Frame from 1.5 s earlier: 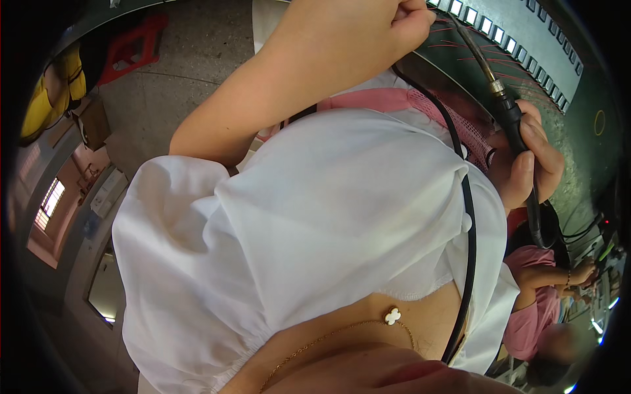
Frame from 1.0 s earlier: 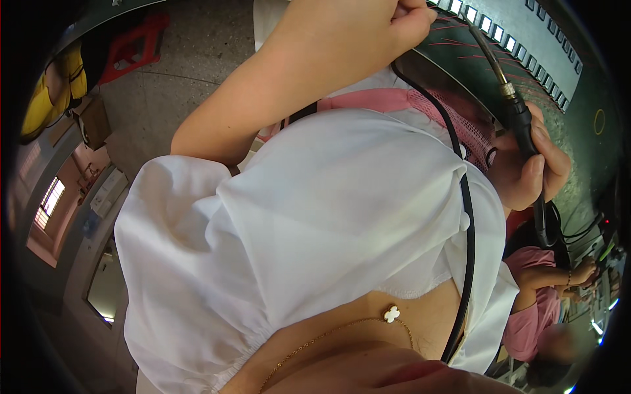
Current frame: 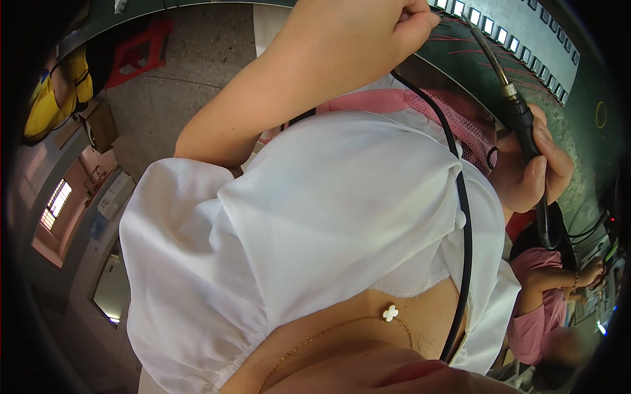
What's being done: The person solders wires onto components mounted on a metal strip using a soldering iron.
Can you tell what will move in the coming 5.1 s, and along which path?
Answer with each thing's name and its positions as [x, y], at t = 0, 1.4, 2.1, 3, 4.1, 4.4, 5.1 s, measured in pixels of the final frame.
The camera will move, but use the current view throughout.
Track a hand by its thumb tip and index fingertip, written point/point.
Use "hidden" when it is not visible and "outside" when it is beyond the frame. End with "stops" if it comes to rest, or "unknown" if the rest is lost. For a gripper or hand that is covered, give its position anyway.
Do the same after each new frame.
black-handled soldering iron: [517, 106] [532, 120] [527, 114] [521, 110] [524, 108] [530, 112] [526, 114]
left hand: [423, 17]/[400, 22] [381, 9]/[371, 16] [434, 12]/[413, 13] [432, 11]/[414, 12] [426, 7]/[408, 9] outside [433, 7]/[416, 8]
right hand: [540, 163]/[539, 129] [552, 179]/[553, 144] [547, 170]/[550, 137] [544, 171]/[541, 132] [547, 163]/[547, 128] [553, 173]/[554, 133] [547, 170]/[549, 137]

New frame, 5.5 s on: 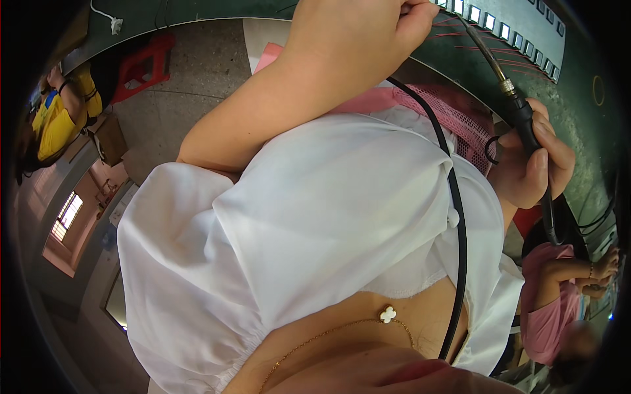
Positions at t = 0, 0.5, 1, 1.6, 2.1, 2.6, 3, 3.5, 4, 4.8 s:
black-handled soldering iron: [516, 102] [517, 103] [518, 103] [541, 119] [534, 114] [533, 114] [536, 114] [531, 112] [540, 119] [538, 121]
right hand: [541, 155]/[540, 123] [542, 154]/[540, 123] [542, 152]/[540, 122] [559, 177]/[560, 138] [555, 167]/[555, 132] [554, 165]/[552, 135] [555, 164]/[554, 136] [552, 160]/[552, 133] [561, 172]/[561, 141] [557, 168]/[557, 141]

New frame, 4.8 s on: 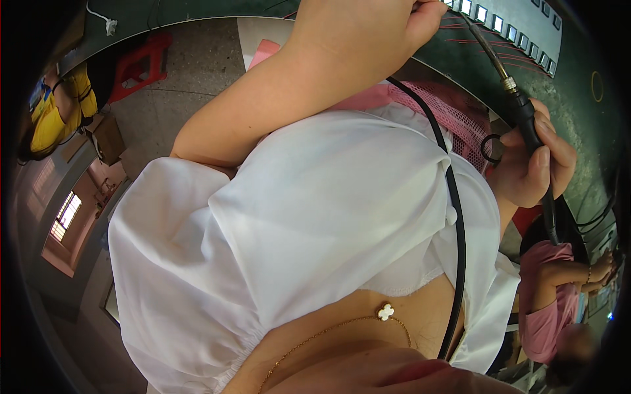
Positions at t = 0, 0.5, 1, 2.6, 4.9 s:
left hand: [432, 6]/[412, 6] [436, 9]/[420, 9] [428, 7]/[411, 10] [346, 5]/[338, 5] [363, 5]/[351, 4]

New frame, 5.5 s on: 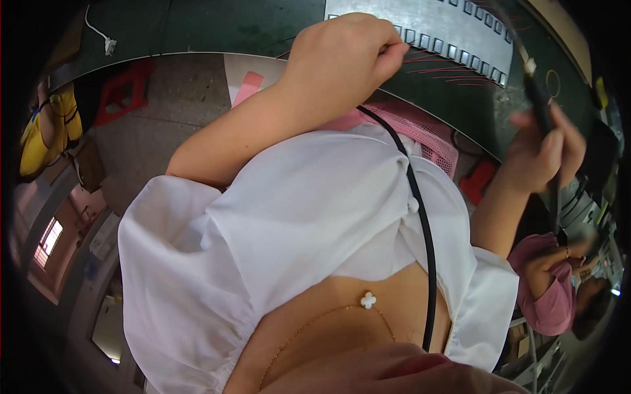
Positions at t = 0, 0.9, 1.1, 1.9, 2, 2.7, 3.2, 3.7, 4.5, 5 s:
black-handled soldering iron: [534, 89] [454, 119] [460, 118] [482, 132] [482, 132] [467, 125] [463, 121] [462, 122] [457, 120] [470, 122]
left hand: [388, 53]/[378, 49] [373, 52]/[361, 54] unknown
right hand: [557, 126]/[556, 98] [475, 158]/[476, 137] [482, 162]/[482, 136] [505, 177]/[504, 147] [504, 177]/[502, 147] [491, 167]/[489, 140] [486, 164]/[486, 138] [487, 162]/[485, 137] [482, 158]/[479, 131] [493, 161]/[491, 134]

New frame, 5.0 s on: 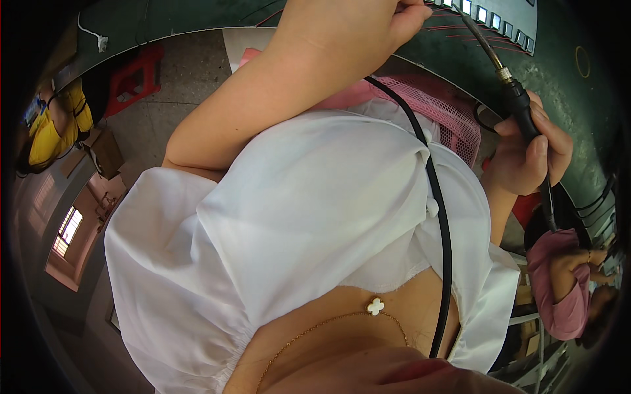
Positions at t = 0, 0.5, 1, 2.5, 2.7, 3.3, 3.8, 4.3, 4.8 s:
black-handled soldering iron: [514, 91] [521, 94] [520, 100] [508, 94] [507, 91] [529, 95] [551, 74] [560, 76] [557, 78]
left hand: [413, 10]/[395, 10] outside [430, 9]/[417, 8] [423, 3]/[408, 3] [428, 3]/[412, 3] [441, 15]/[418, 4] unknown
right hand: [539, 141]/[537, 109] [546, 151]/[545, 112] [544, 157]/[544, 119] [535, 147]/[532, 113] [536, 143]/[534, 108] [554, 146]/[550, 110] [573, 126]/[566, 94] [579, 125]/[572, 95] [559, 128]/[552, 103]

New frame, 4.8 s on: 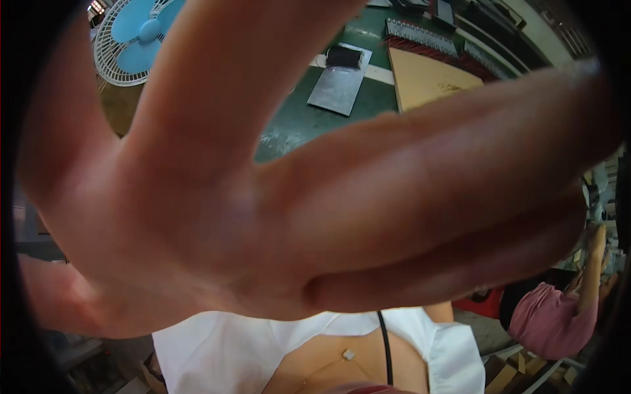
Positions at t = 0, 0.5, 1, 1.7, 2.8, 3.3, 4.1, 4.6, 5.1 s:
black-handled soldering iron: [458, 194] [457, 197] [451, 200] [450, 201] [451, 183] [447, 212] [435, 222] stops
metal strip with two rows of components: [403, 180] [403, 180] [403, 180] [403, 180] [383, 164] [384, 171] stops
small bunch of thin black wires: hidden hidden hidden hidden [316, 149] [387, 191] stops
left hand: [235, 345]/[261, 308] [347, 57]/[344, 56] [352, 56]/[348, 51] [350, 40]/[349, 40] [321, 134]/[321, 136] [381, 195]/[378, 191] [386, 195]/[380, 196] stops
right hand: [467, 222]/[459, 211] [476, 213]/[469, 201] [468, 218]/[462, 205] [468, 217]/[461, 206] [472, 199]/[461, 187] [467, 233]/[460, 217] [455, 238]/[449, 226] stops

